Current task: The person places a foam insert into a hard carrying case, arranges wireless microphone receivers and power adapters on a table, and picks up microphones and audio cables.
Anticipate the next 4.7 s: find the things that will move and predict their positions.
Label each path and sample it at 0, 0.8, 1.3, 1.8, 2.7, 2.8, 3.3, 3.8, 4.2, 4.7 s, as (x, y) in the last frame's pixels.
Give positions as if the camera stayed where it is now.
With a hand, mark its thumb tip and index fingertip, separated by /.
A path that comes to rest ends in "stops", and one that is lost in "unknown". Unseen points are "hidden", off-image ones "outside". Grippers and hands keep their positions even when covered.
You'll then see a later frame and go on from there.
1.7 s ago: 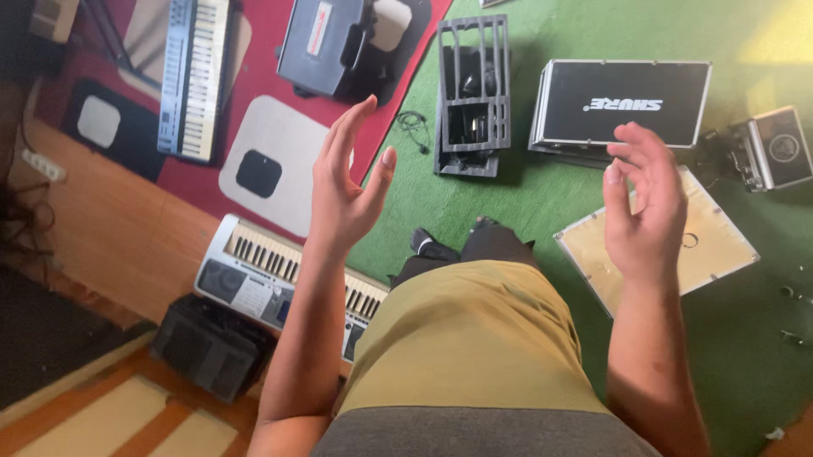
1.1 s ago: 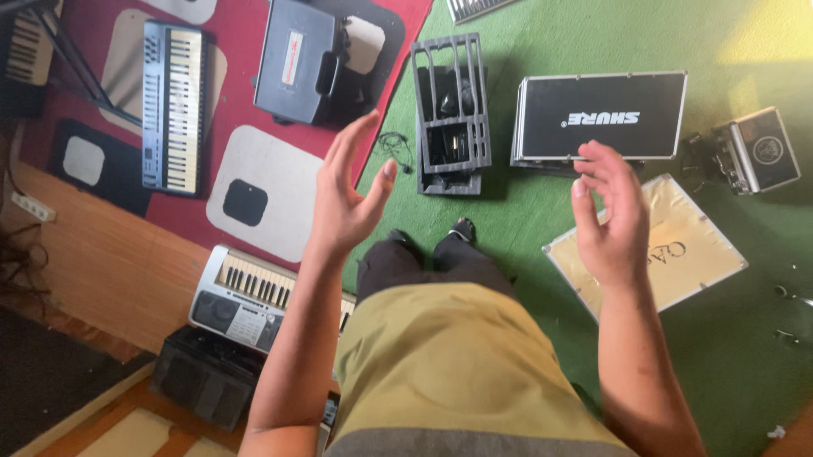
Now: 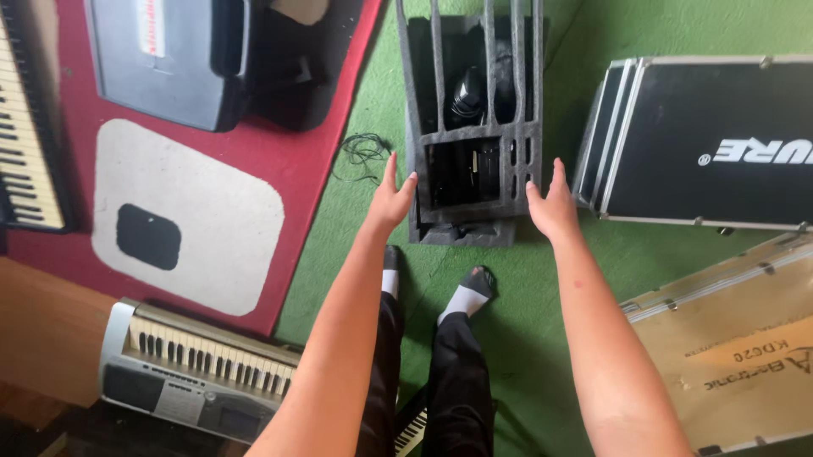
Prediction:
dark gray foam insert with cutouts: (473, 95) (488, 108) outside hidden hidden hidden hidden hidden hidden hidden
left hand: (415, 176)/(389, 150) (413, 181)/(398, 160) outside unknown
right hand: (528, 182)/(562, 154) (541, 211)/(562, 182) outside unknown

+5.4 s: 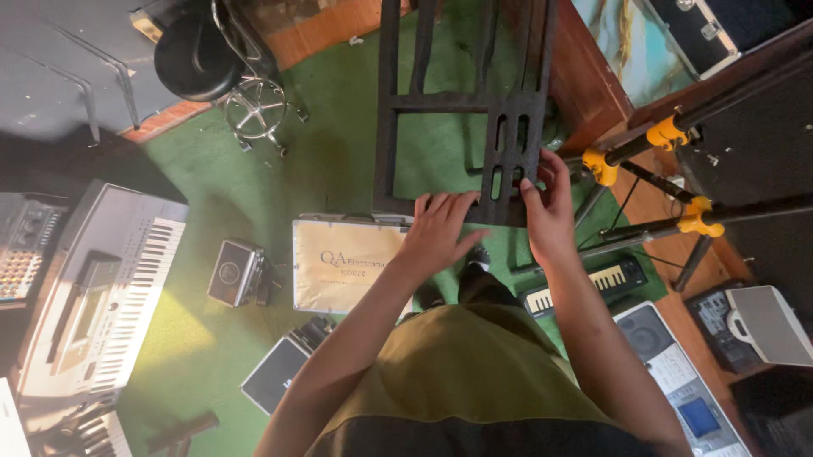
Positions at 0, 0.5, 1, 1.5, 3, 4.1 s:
dark gray foam insert with cutouts: (464, 76) (496, 56) (521, 62) (496, 24) outside outside
left hand: (485, 234)/(474, 195) (484, 139)/(488, 108) (426, 67)/(433, 86) outside outside outside
right hand: (525, 185)/(541, 154) (548, 71)/(555, 51) (599, 24)/(607, 12) (611, 10)/outside outside outside

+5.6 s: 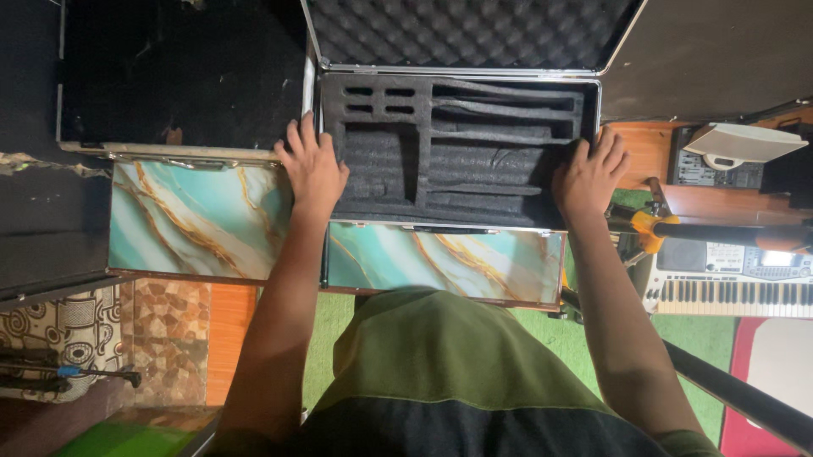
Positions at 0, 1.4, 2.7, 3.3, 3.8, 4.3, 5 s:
left hand: (344, 165)/(326, 139) (416, 142)/(403, 102) (382, 149)/(372, 112) (385, 158)/(375, 129) (402, 151)/(381, 109) (375, 184)/(339, 94) (312, 239)/(338, 164)
right hand: (566, 169)/(584, 146) (512, 138)/(531, 105) (512, 155)/(544, 120) (519, 148)/(551, 111) (532, 153)/(574, 105) (583, 204)/(631, 147) (581, 419)/(648, 405)

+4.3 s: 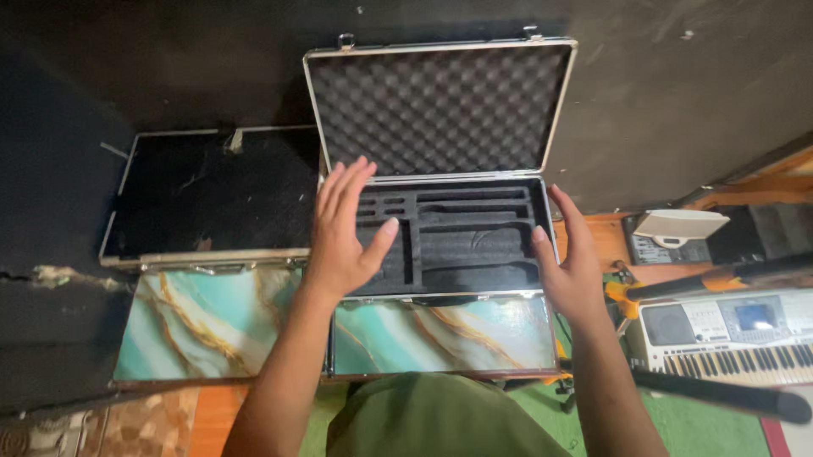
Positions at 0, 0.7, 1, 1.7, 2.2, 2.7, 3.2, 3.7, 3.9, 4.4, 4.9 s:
left hand: (392, 223)/(367, 167) (352, 258)/(368, 208) (446, 334)/(474, 283) outside outside outside outside outside outside outside outside
right hand: (537, 232)/(557, 191) (578, 392)/(622, 364) outside outside outside outside outside outside outside outside outside

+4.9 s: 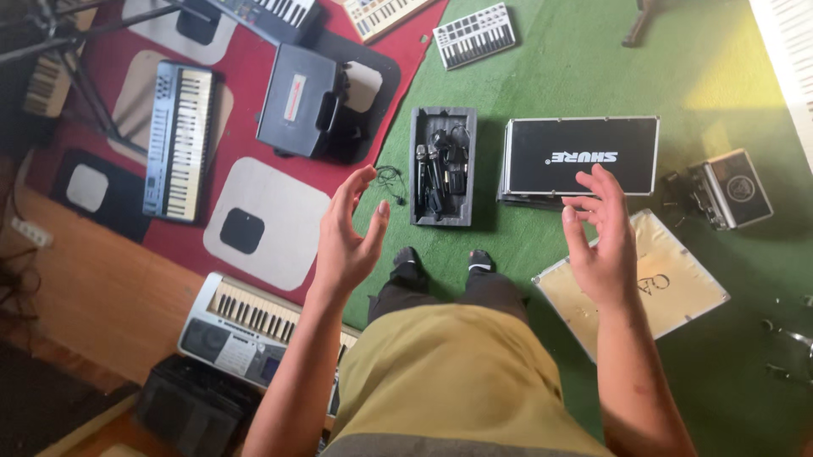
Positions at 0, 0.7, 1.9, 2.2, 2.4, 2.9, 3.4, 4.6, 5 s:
black wireless bodypack with antenna and cable: (434, 203) (434, 203) (437, 195) (437, 190) (438, 192) (435, 185) (440, 186) (494, 293) (526, 267)
black wireless bodypack with antenna: (457, 182) (457, 182) (456, 177) (455, 174) (456, 176) (461, 171) (474, 183) (646, 313) (661, 309)
left hand: (385, 205)/(368, 169) (419, 175)/(407, 158) (437, 208)/(443, 177) (437, 206)/(443, 174) (438, 207)/(444, 175) (445, 198)/(435, 166) (452, 196)/(437, 168) (506, 285)/(501, 236) (527, 243)/(532, 220)
right hand: (567, 211)/(595, 168) (508, 190)/(521, 163) (460, 191)/(450, 167) (460, 180)/(449, 164) (460, 180)/(449, 166) (456, 187)/(456, 159) (466, 202)/(472, 169) (694, 307)/(626, 266) (687, 311)/(651, 277)

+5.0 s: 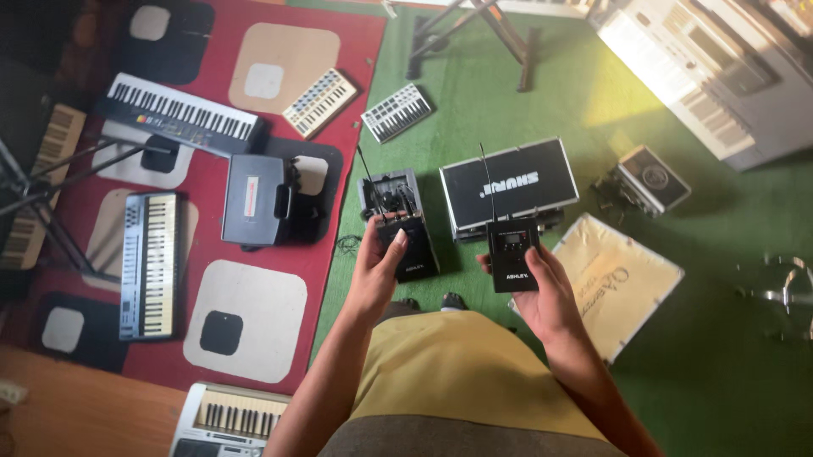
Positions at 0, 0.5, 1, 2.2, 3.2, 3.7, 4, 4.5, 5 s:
black wireless bodypack with antenna and cable: (408, 249) (396, 229) (417, 262) outside outside outside outside outside outside
black wireless bodypack with antenna: (514, 254) (493, 263) (491, 311) outside outside outside outside outside outside
left hand: (403, 230)/(404, 213) (401, 220)/(405, 203) (428, 242)/(444, 233) outside outside outside outside outside outside
right hand: (532, 249)/(506, 234) (501, 268)/(504, 244) (499, 317)/(503, 294) outside outside outside outside outside outside

